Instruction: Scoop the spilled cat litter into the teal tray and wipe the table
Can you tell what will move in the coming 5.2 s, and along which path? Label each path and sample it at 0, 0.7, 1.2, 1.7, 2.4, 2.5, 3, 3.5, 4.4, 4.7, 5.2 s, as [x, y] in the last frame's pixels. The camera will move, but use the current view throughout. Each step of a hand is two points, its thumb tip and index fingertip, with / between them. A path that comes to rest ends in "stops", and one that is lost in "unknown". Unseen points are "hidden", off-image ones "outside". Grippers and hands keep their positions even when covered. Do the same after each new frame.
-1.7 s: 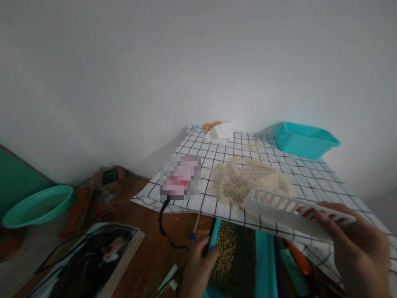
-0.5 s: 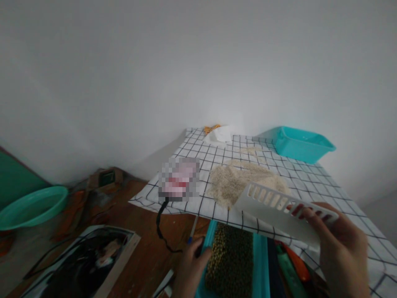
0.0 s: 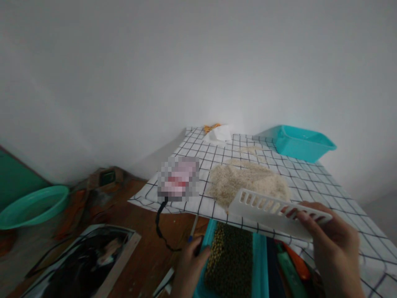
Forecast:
white slotted plastic scraper: [277, 212] [295, 204] [294, 188] [308, 202] [315, 233] [316, 235] [309, 232] [305, 199] [301, 225] [297, 223] [289, 217]
right hand: [296, 211]/[294, 212] [315, 204]/[315, 207] [312, 187]/[310, 188] [327, 204]/[325, 206] [336, 236]/[329, 234] [335, 238]/[327, 237] [328, 237]/[326, 236] [326, 198]/[323, 201] [322, 228]/[319, 228] [318, 225]/[315, 226] [308, 216]/[307, 221]

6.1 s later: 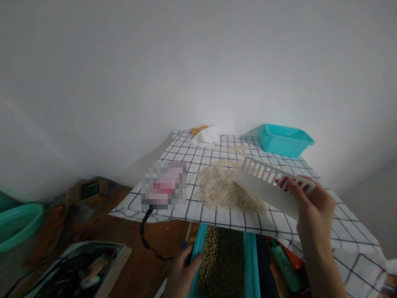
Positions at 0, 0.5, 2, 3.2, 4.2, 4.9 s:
white slotted plastic scraper: [273, 185] [280, 200] hidden hidden [293, 221] [286, 231]
right hand: [289, 180]/[289, 183] [297, 195]/[298, 197] unknown

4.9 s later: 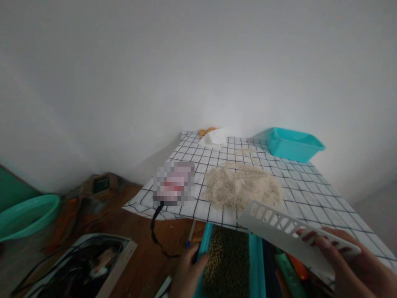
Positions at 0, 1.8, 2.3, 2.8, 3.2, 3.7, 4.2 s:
white slotted plastic scraper: [294, 235] [296, 198] [291, 200] [284, 206] [287, 219] [291, 225] [290, 228]
right hand: [316, 235]/[312, 234] [316, 193]/[311, 193] [311, 195]/[306, 195] [302, 198]/[299, 199] [304, 209]/[302, 210] [309, 217]/[305, 215] [308, 221]/[304, 220]

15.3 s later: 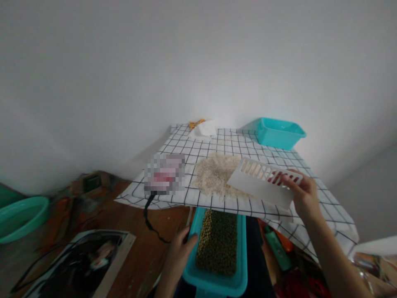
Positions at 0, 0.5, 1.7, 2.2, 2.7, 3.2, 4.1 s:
white slotted plastic scraper: [265, 182] [265, 189] [262, 196] [269, 198] [262, 197] [268, 197] [264, 199]
right hand: [280, 176]/[277, 177] [279, 183]/[277, 183] [275, 190]/[272, 192] [285, 192]/[281, 191] [276, 192]/[272, 191] [284, 190]/[280, 191] [280, 190]/[276, 191]

